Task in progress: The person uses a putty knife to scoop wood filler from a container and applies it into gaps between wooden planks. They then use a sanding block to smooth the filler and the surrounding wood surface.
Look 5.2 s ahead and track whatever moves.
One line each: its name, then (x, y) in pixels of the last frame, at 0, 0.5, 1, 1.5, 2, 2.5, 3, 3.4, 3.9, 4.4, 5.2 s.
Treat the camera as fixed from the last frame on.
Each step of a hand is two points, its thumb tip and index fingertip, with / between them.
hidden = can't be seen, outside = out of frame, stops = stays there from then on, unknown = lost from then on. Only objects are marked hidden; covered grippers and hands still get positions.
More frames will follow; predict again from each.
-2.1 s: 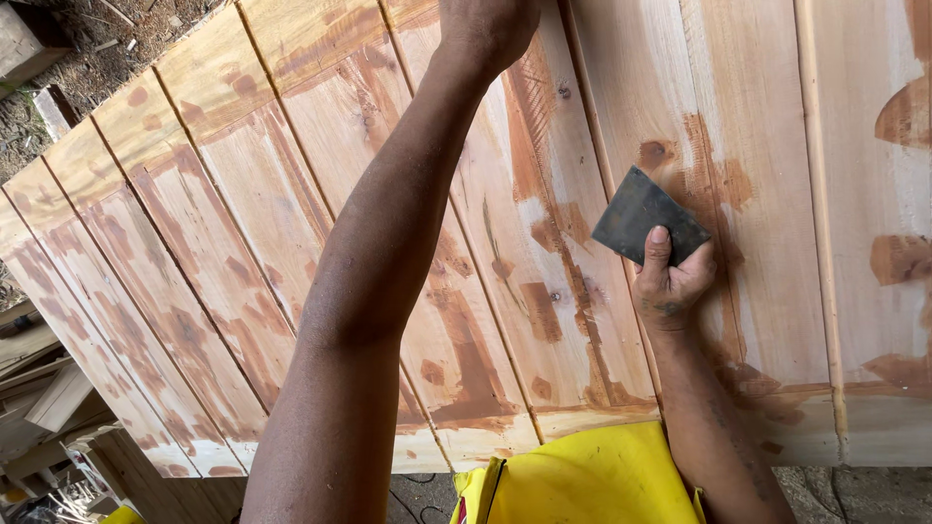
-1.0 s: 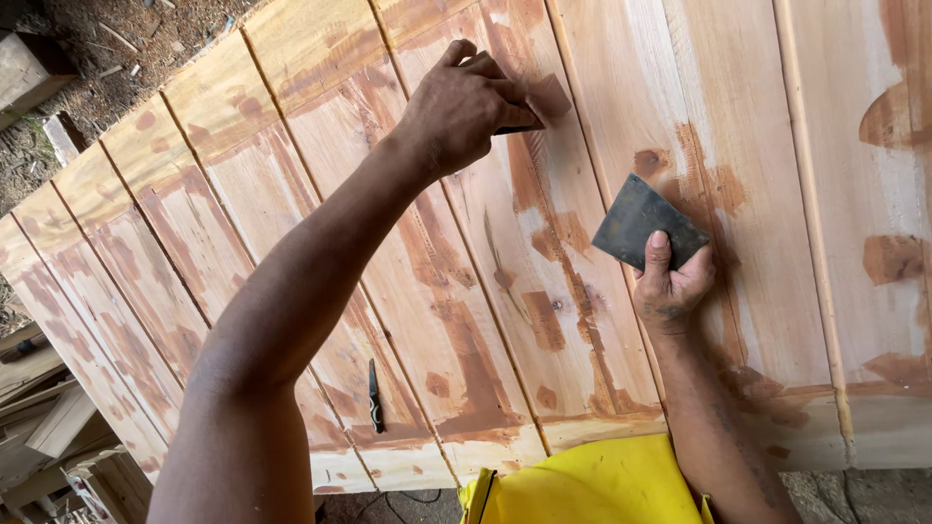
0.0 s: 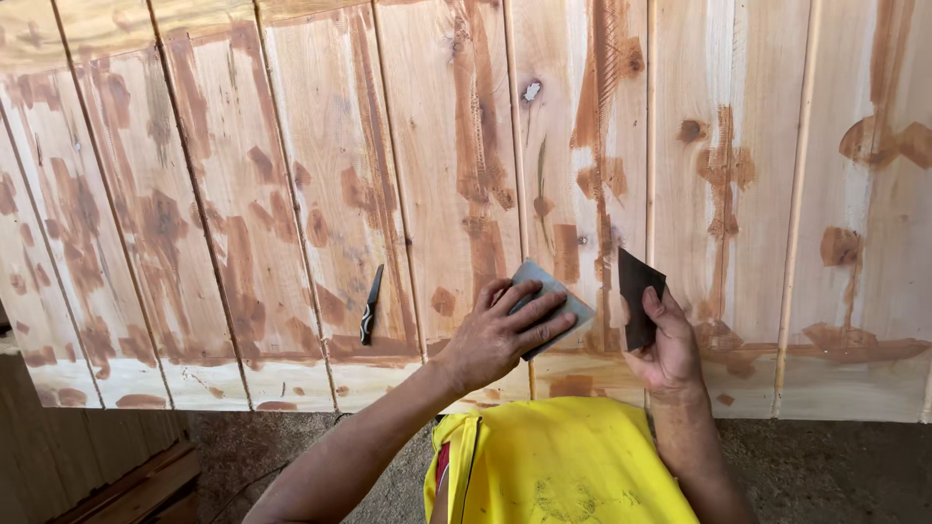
flat metal scraper blade: (545, 307) (452, 343) (535, 307) (542, 70) (540, 69) (540, 103) (499, 320) (420, 373) (451, 422) (384, 414) (469, 464)
flat metal scraper blade: (639, 295) (556, 330) (591, 244) (697, 167) (692, 163) (696, 162) (566, 277) (531, 392) (487, 452) (484, 426) (528, 400)
left hand: (540, 333)/(571, 309) (460, 338)/(469, 325) (501, 291)/(535, 284) (529, 66)/(538, 73) (518, 62)/(547, 67) (518, 113)/(555, 109) (495, 360)/(528, 357) (414, 379)/(419, 355) (440, 408)/(455, 395) (381, 411)/(393, 396) (449, 465)/(480, 458)
right hand: (649, 286)/(632, 270) (563, 317)/(558, 301) (610, 228)/(617, 220) (707, 174)/(714, 174) (707, 160)/(712, 166) (706, 165)/(711, 161) (575, 286)/(568, 260) (542, 392)/(537, 363) (487, 427)/(482, 407) (485, 413)/(491, 395) (538, 392)/(546, 379)

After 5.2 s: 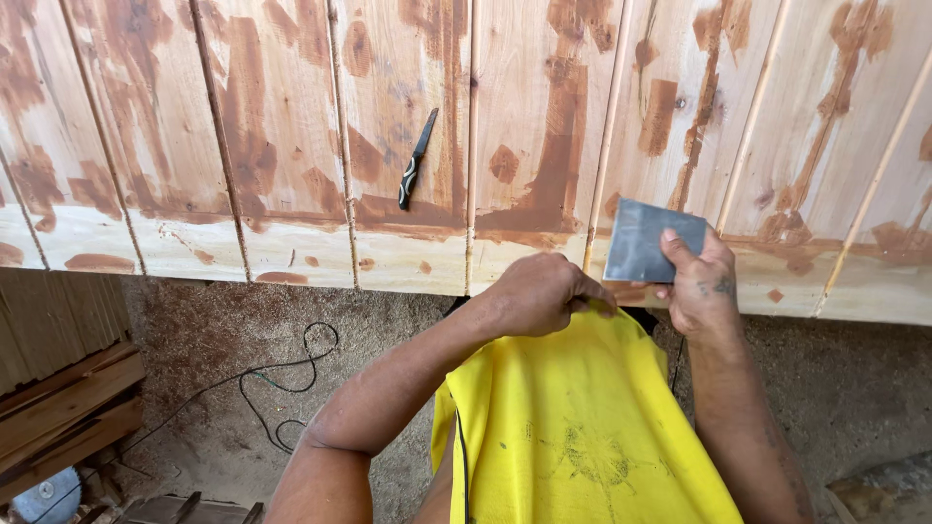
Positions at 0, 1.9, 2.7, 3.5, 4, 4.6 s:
flat metal scraper blade: (597, 303) (690, 13) (682, 42) (655, 97) (670, 119) (642, 139)
flat metal scraper blade: (652, 243) hidden hidden hidden hidden (863, 230)
left hand: (572, 305)/(611, 296) outside (678, 70)/(703, 52) (652, 121)/(678, 102) (657, 126)/(679, 124) (626, 178)/(652, 176)
right hand: (673, 229)/(674, 220) outside outside unknown

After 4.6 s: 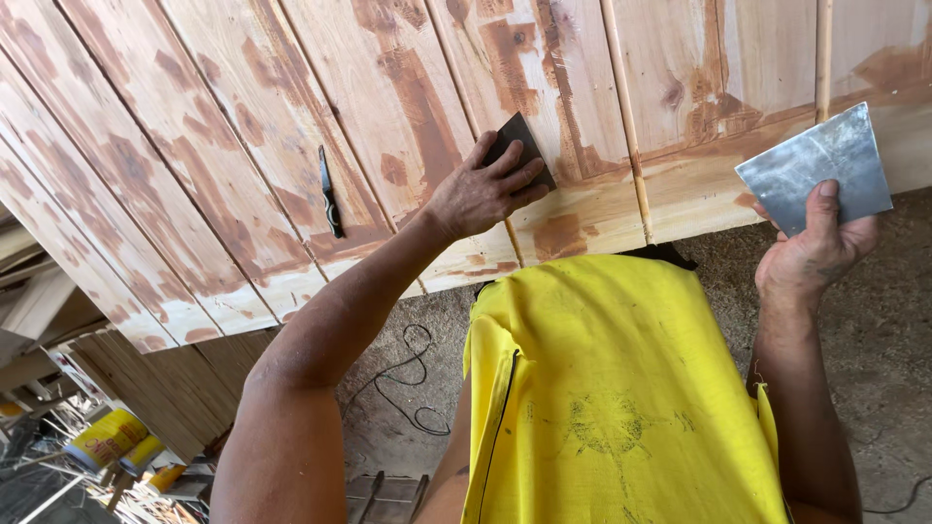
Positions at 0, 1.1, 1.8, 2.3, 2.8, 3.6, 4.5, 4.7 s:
flat metal scraper blade: (517, 154) (490, 129) (597, 260) (458, 271) (408, 306) (297, 207) (293, 122) (305, 110)
flat metal scraper blade: (815, 170) (725, 202) (657, 206) (562, 264) (489, 264) (560, 204) (654, 199) (643, 197)
left hand: (514, 200)/(543, 186) (502, 149)/(519, 136) (600, 313)/(646, 302) (444, 254)/(446, 245) (412, 295)/(399, 253) (303, 207)/(289, 208) (299, 148)/(322, 119) (287, 125)/(312, 105)
right hand: (826, 181)/(837, 159) (739, 206)/(742, 182) (664, 221)/(654, 194) (562, 248)/(556, 221) (480, 256)/(480, 230) (561, 193)/(575, 171) (656, 201)/(693, 172) (645, 193)/(667, 175)

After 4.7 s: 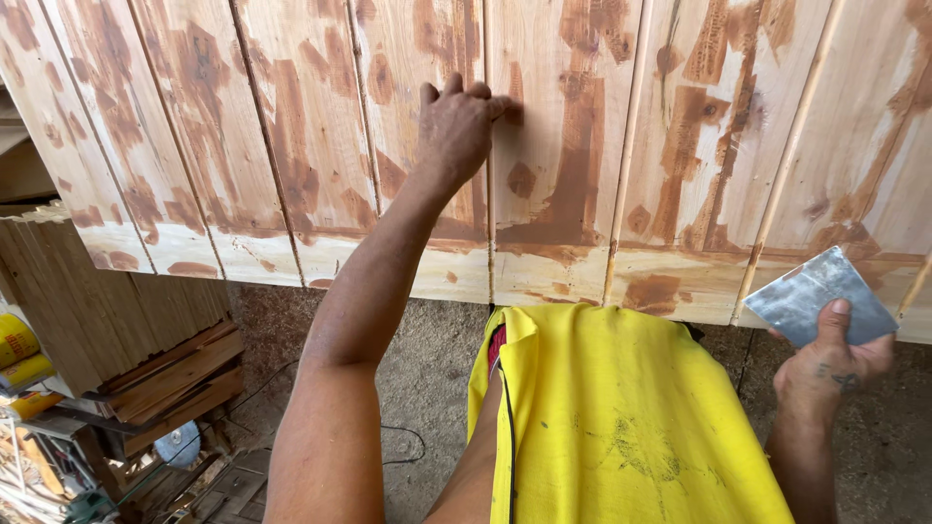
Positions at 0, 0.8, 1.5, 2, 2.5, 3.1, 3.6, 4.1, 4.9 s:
flat metal scraper blade: (505, 109) (653, 267) (562, 285) (625, 216) outside outside outside outside (719, 195)
flat metal scraper blade: (821, 301) (693, 241) (683, 270) (670, 242) (865, 111) (887, 77) (878, 73) (883, 84) (735, 165)
left hand: (481, 116)/(512, 107) (628, 316)/(695, 297) (585, 269)/(588, 249) (572, 242)/(623, 216) outside outside outside unknown
right hand: (832, 299)/(850, 290) (718, 260)/(694, 243) (694, 260)/(678, 235) (678, 229)/(681, 209) (883, 104)/(896, 95) (897, 76)/(916, 76) (889, 70)/(903, 75) (899, 70)/(915, 73) (756, 170)/(748, 153)

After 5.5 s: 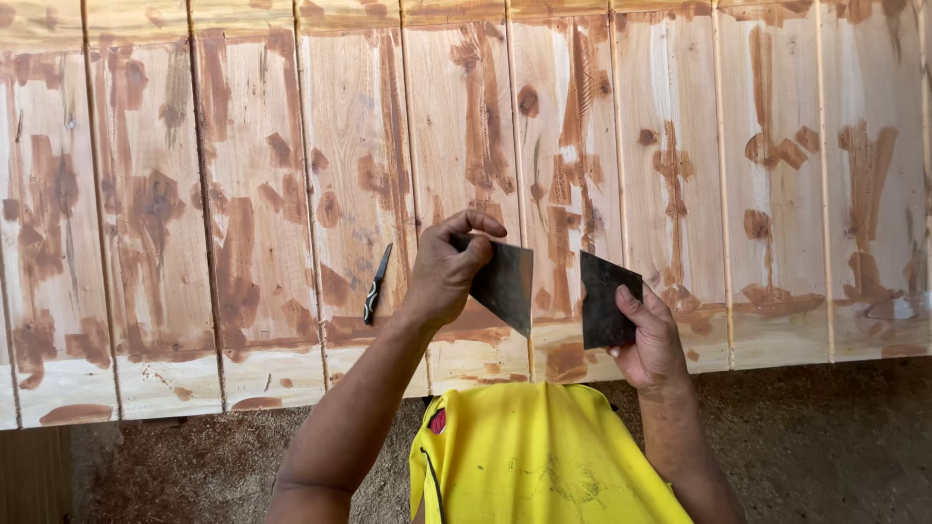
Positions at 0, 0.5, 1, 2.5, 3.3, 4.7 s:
flat metal scraper blade: (499, 282) (526, 298) (436, 294) (537, 317) (506, 283) (665, 250)
flat metal scraper blade: (609, 300) (575, 307) (584, 322) (594, 318) (655, 323) (888, 285)
left hand: (500, 238)/(504, 232) (516, 229)/(505, 208) (450, 218)/(532, 235) (554, 254)/(566, 323) (510, 249)/(516, 258) (639, 219)/(649, 221)
right hand: (626, 288)/(610, 274) (589, 290)/(584, 277) (600, 312)/(600, 296) (583, 322)/(595, 314) (674, 308)/(668, 293) (880, 288)/(885, 277)

